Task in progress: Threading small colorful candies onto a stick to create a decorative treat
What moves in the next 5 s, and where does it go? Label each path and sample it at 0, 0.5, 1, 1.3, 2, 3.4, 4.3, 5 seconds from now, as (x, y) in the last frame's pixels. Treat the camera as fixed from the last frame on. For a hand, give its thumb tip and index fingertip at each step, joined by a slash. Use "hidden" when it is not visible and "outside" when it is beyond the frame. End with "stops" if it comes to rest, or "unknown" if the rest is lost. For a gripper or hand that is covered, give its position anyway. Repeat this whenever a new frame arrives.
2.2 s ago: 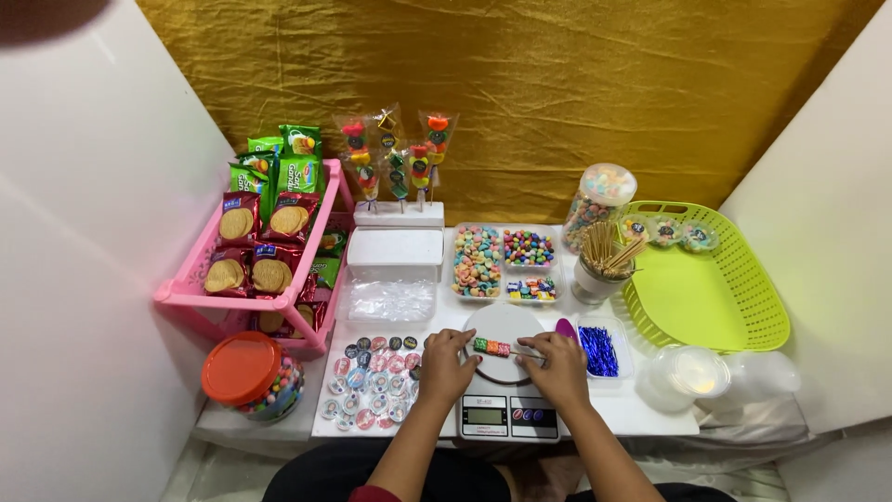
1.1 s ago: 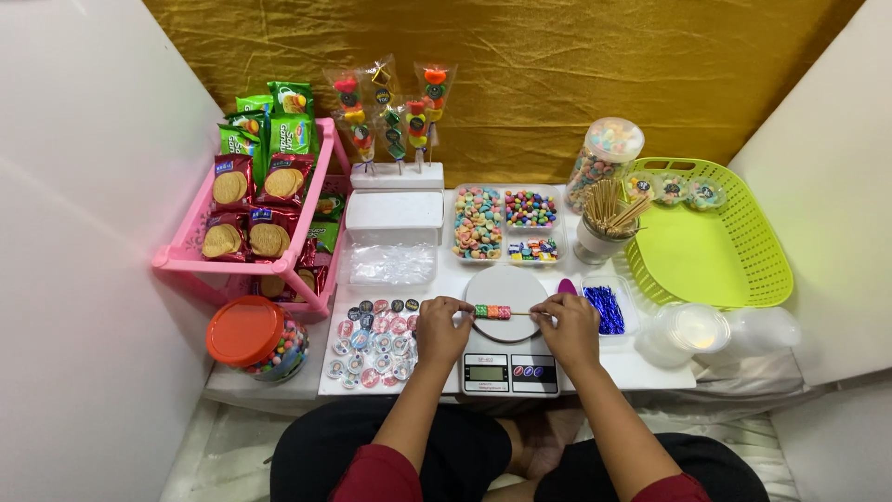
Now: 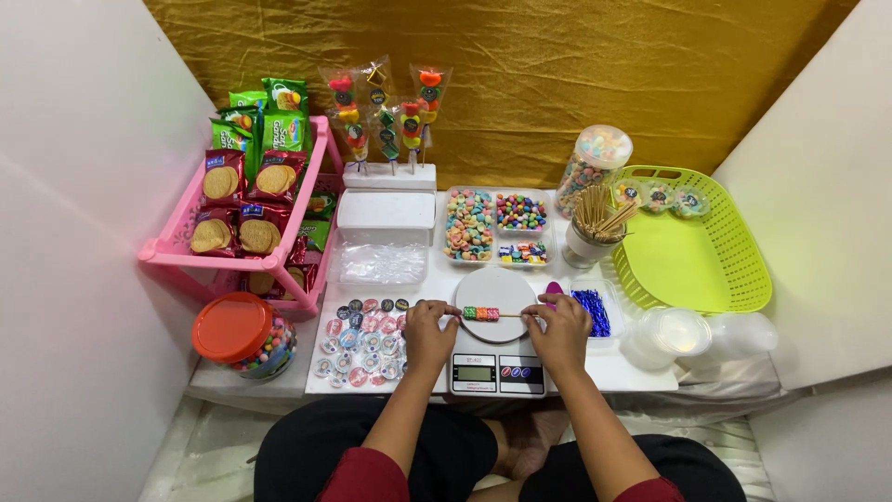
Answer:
small clear plastic bag: hidden hidden hidden hidden hidden (469, 316) (476, 307) (436, 318)
left hand: (456, 321)/(459, 315) (444, 322)/(443, 307) (420, 276)/(409, 254) (402, 276)/(395, 244) (392, 273)/(393, 259) (457, 306)/(419, 303) (464, 321)/(461, 319) (435, 322)/(434, 328)
right hand: (527, 319)/(526, 316) (524, 323)/(524, 297) (522, 325)/(520, 294) (523, 325)/(520, 293) (520, 327)/(517, 294) (506, 305)/(503, 301) (499, 298)/(500, 282) (522, 316)/(520, 314)

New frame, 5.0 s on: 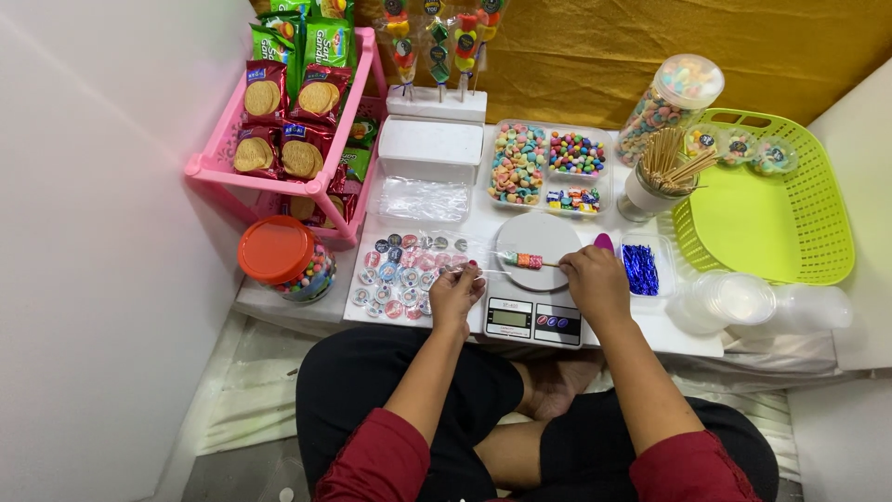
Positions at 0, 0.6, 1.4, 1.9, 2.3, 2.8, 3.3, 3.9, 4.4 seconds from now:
small clear plastic bag: (474, 259) (472, 259) (469, 258) (484, 256) (503, 258) (513, 259) (521, 260) (530, 260) (535, 259)
left hand: (473, 263)/(472, 269) (469, 260)/(467, 271) (468, 259)/(471, 270) (464, 257)/(469, 266) (467, 260)/(473, 268) (476, 256)/(478, 268) (498, 260)/(489, 291) (491, 255)/(492, 246) (500, 253)/(501, 249)

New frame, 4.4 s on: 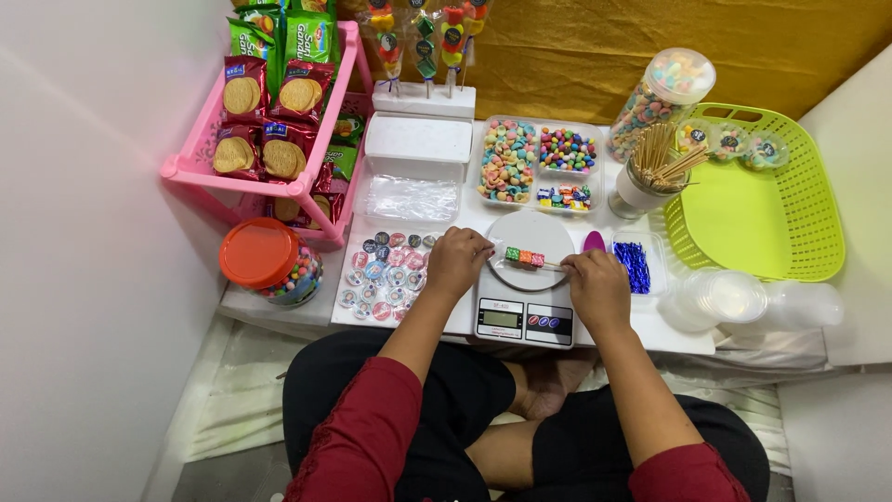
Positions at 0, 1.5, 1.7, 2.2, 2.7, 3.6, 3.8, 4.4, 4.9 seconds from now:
small clear plastic bag: (524, 258) (525, 261) (527, 257) (524, 257) (525, 260) (535, 262) (511, 259) (493, 258) (495, 259)
left hand: (489, 253)/(490, 248) (492, 251)/(493, 247) (492, 251)/(492, 247) (488, 252)/(491, 248) (496, 254)/(496, 248) (531, 262)/(529, 255) (488, 235)/(480, 217) (451, 240)/(439, 238) (456, 243)/(457, 243)

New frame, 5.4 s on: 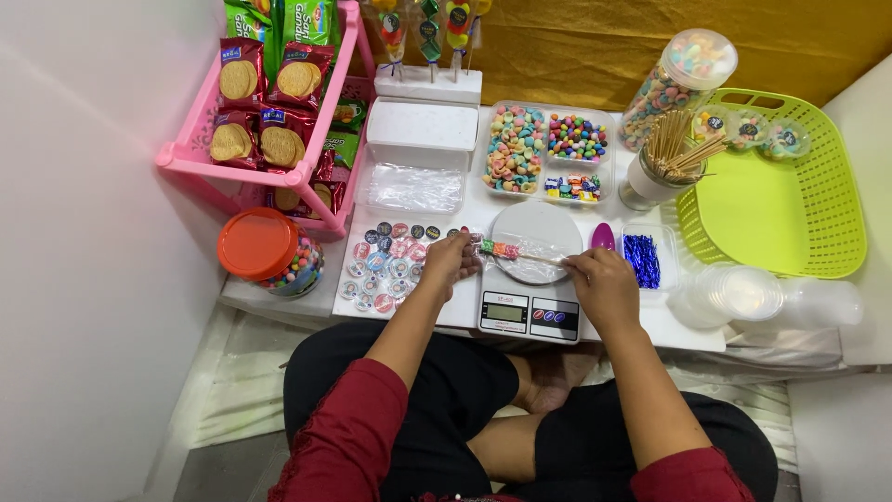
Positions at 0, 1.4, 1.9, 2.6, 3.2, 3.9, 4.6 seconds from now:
skewer with green, orange and red candies: (509, 251) (497, 224) (498, 228) (530, 276) (531, 282) (496, 243) (502, 249)
small clear plastic bag: (517, 251) (509, 241) (510, 241) (528, 281) (530, 287) (503, 250) (508, 256)
left hand: (465, 229)/(475, 241) (503, 239)/(478, 202) (503, 236)/(489, 213) (528, 293)/(512, 234) (537, 295)/(531, 276) (501, 251)/(492, 239) (502, 262)/(490, 238)
right hand: (570, 269)/(567, 265) (527, 283)/(528, 273) (513, 290)/(519, 282) (539, 254)/(548, 226) (531, 260)/(542, 242) (499, 327)/(498, 324) (529, 293)/(533, 252)

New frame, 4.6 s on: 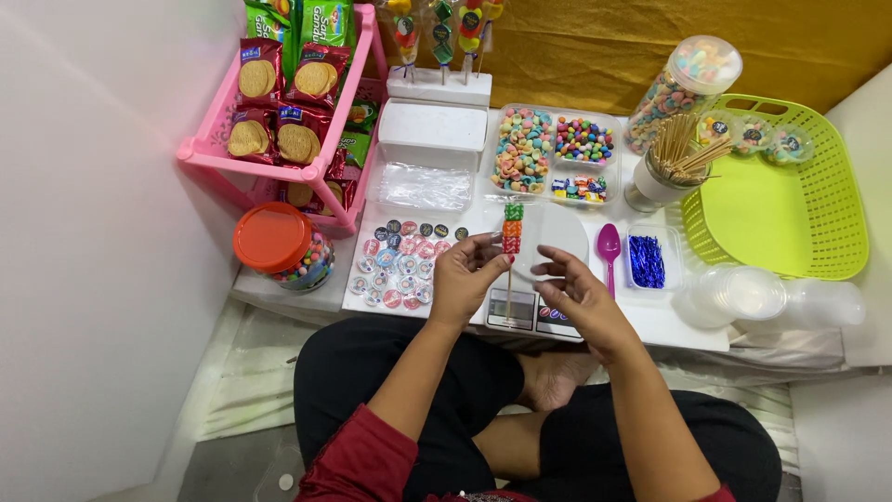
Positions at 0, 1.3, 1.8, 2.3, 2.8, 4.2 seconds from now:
skewer with green, orange and red candies: (511, 245) (540, 275) (537, 279) (529, 269) (521, 258) (500, 253)
small clear plastic bag: (517, 252) (539, 279) (537, 282) (533, 272) (527, 263) (507, 255)
left hand: (512, 259)/(500, 235) (540, 286)/(541, 281) (536, 286)/(539, 282) (529, 275)/(530, 277) (527, 265)/(527, 262) (502, 259)/(503, 258)
right hand: (539, 288)/(542, 249) (533, 231)/(538, 226) (532, 243)/(535, 235) (528, 250)/(545, 202) (527, 256)/(546, 207) (647, 251)/(648, 251)

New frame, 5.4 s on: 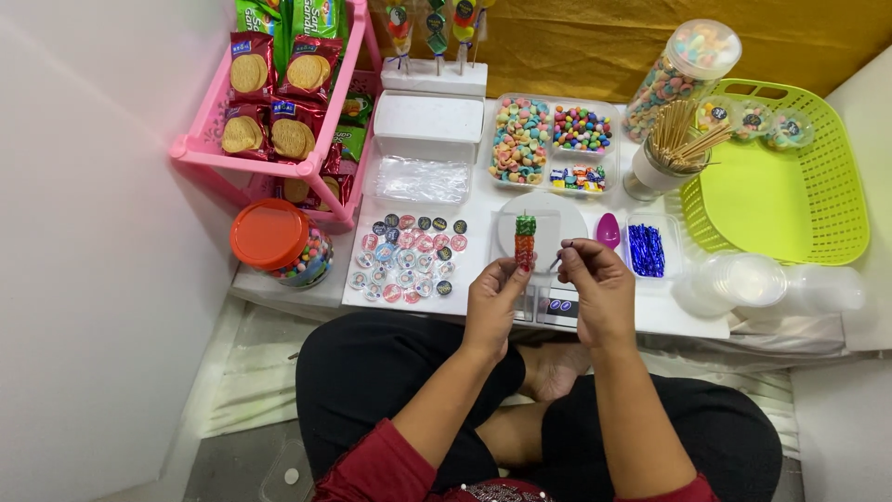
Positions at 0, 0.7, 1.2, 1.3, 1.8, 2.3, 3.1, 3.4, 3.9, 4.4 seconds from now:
skewer with green, orange and red candies: (524, 257) (528, 255) (525, 255) (527, 257) (529, 258) (542, 254) (537, 259) (538, 258) (535, 256) (549, 259)
small clear plastic bag: (531, 259) (535, 256) (532, 256) (533, 256) (533, 256) (542, 253) (540, 253) (542, 252) (539, 250) (553, 252)
blue twist tie: (559, 258) (555, 269) (549, 274) (549, 273) hidden hidden hidden hidden (558, 276) (559, 280)
left hand: (530, 261)/(529, 260) (531, 259)/(530, 260) (526, 258)/(524, 260) (530, 260)/(526, 261) (534, 265)/(534, 266) (520, 273)/(512, 245) (538, 273)/(535, 268) (532, 276)/(529, 267) (526, 276)/(498, 259) (542, 280)/(530, 259)
right hand: (565, 249)/(568, 244) (553, 270)/(561, 268) (538, 277)/(550, 271) (538, 276)/(548, 269) (529, 279)/(529, 274) (541, 276)/(536, 275) (532, 282)/(536, 278) (532, 283)/(533, 280) (564, 280)/(565, 274) (564, 281)/(568, 275)

